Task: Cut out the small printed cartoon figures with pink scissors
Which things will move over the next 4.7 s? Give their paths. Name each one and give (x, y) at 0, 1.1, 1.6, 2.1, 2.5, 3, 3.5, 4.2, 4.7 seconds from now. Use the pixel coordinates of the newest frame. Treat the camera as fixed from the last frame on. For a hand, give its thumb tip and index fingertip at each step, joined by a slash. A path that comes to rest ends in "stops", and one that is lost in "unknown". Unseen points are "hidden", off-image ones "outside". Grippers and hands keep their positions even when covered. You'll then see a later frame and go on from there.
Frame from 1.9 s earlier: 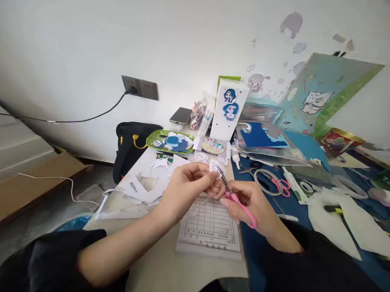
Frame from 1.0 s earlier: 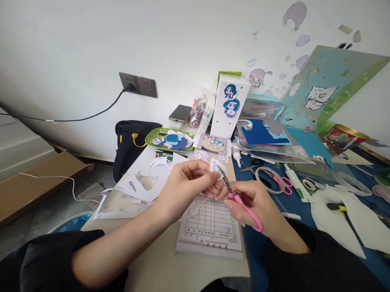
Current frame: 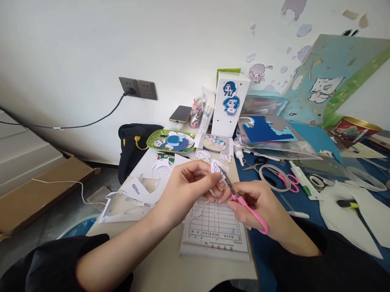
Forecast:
small printed cartoon paper cutout: (216, 168) (216, 168) (216, 168) (216, 168) (215, 168) (215, 168) (220, 174) (222, 178) (222, 178)

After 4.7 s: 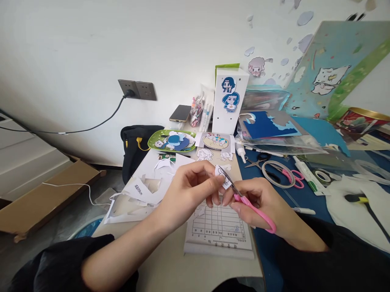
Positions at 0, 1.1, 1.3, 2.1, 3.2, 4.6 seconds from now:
pink-handled scissors: (244, 200) (242, 199) (242, 198) (235, 191) (247, 168) (248, 169)
small printed cartoon paper cutout: (222, 176) (221, 176) (221, 176) (216, 172) (231, 164) (232, 164)
left hand: (226, 178)/(220, 188) (224, 176)/(218, 186) (224, 176)/(219, 185) (219, 174)/(212, 179) (216, 173)/(214, 172) (183, 159)/(177, 168)
right hand: (234, 212)/(227, 211) (234, 212)/(227, 210) (234, 212)/(226, 210) (222, 197)/(221, 202) (235, 169)/(236, 174) (236, 167)/(239, 174)

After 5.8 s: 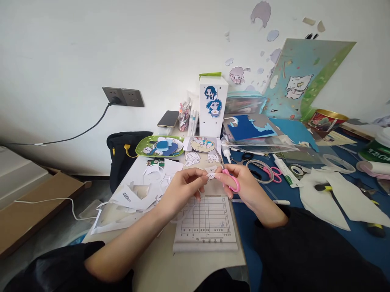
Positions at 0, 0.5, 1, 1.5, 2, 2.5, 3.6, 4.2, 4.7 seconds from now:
pink-handled scissors: (227, 173) (228, 173) (229, 171) (229, 171) (228, 172) (227, 173) (223, 190) stops
small printed cartoon paper cutout: (211, 174) (211, 173) (212, 175) (213, 176) (214, 179) (212, 178) (202, 169) (205, 172) (205, 172)
left hand: (210, 177)/(209, 182) (208, 173)/(208, 183) (214, 180)/(213, 187) (215, 184)/(215, 189) (216, 184)/(216, 191) (213, 182)/(211, 188) (206, 175)/(200, 179) (208, 178)/(201, 182) (208, 178)/(201, 181)
right hand: (215, 177)/(217, 180) (216, 173)/(218, 178) (215, 173)/(219, 177) (217, 172)/(219, 176) (215, 177)/(219, 177) (214, 175)/(217, 172) (211, 204)/(210, 197) stops

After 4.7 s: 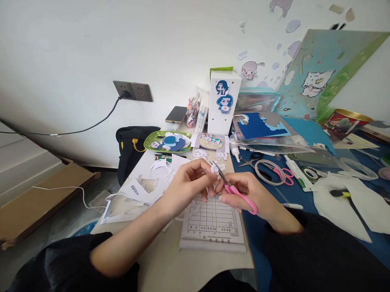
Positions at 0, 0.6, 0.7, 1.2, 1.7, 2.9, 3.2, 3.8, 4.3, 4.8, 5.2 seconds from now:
pink-handled scissors: (234, 190) (233, 189) (233, 189) (233, 190) (233, 188) (233, 189) (232, 188) (238, 164) (215, 110) (232, 122) (243, 122)
small printed cartoon paper cutout: (215, 169) (215, 168) (215, 168) (215, 169) (215, 169) (212, 170) (212, 169) (228, 136) hidden hidden hidden
left hand: (219, 175)/(211, 178) (218, 176)/(212, 179) (218, 176)/(212, 179) (219, 175)/(212, 178) (217, 174)/(211, 176) (212, 166)/(209, 173) (210, 163)/(209, 171) (233, 141)/(229, 143) unknown
right hand: (218, 202)/(220, 196) (218, 199)/(220, 196) (217, 199)/(221, 196) (218, 196)/(219, 197) (220, 195)/(218, 196) (224, 197)/(218, 199) (227, 198)/(218, 197) (226, 169)/(227, 169) (180, 115)/(178, 107) (208, 132)/(213, 129) (205, 144)/(220, 140)

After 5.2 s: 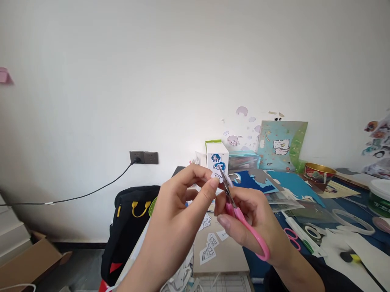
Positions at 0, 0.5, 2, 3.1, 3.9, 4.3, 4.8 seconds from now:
pink-handled scissors: (237, 212) (235, 215) (235, 220) stops
small printed cartoon paper cutout: (216, 176) (214, 179) (207, 186) (207, 186) (208, 191) stops
left hand: (219, 181)/(221, 191) (217, 183)/(221, 195) (209, 187)/(212, 203) (209, 189)/(210, 203) (210, 193)/(212, 206) (207, 194)/(208, 209) (207, 192)/(208, 208)
right hand: (220, 226)/(228, 224) (219, 218)/(229, 227) (224, 231)/(212, 234) (223, 234)/(213, 234) stops

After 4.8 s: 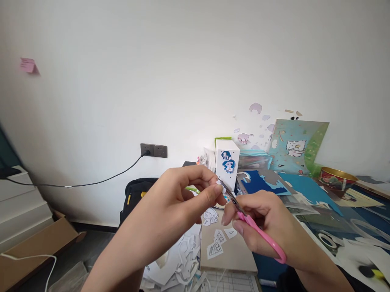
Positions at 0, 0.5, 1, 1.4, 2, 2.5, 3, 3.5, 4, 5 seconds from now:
pink-handled scissors: (248, 219) (248, 219) (248, 220) (246, 215) (245, 213) (232, 208) (229, 200) (249, 185) (241, 194) (246, 197)
small printed cartoon paper cutout: (221, 187) (221, 187) (220, 188) (224, 186) (222, 176) (215, 177) (211, 174) (215, 183) (219, 194) (228, 203)
left hand: (223, 186)/(223, 203) (222, 186)/(223, 203) (223, 187)/(221, 205) (224, 195)/(222, 198) (228, 178)/(227, 191) (220, 179)/(216, 189) (212, 179)/(210, 185) (188, 210)/(184, 217) (222, 197)/(222, 207) (229, 209)/(232, 220)
right hand: (237, 232)/(225, 231) (237, 235)/(225, 234) (237, 235)/(226, 236) (233, 223)/(226, 226) (232, 219)/(226, 224) (222, 220)/(219, 220) (216, 203)/(216, 206) (236, 187)/(236, 192) (224, 196)/(225, 201) (229, 201)/(233, 211)

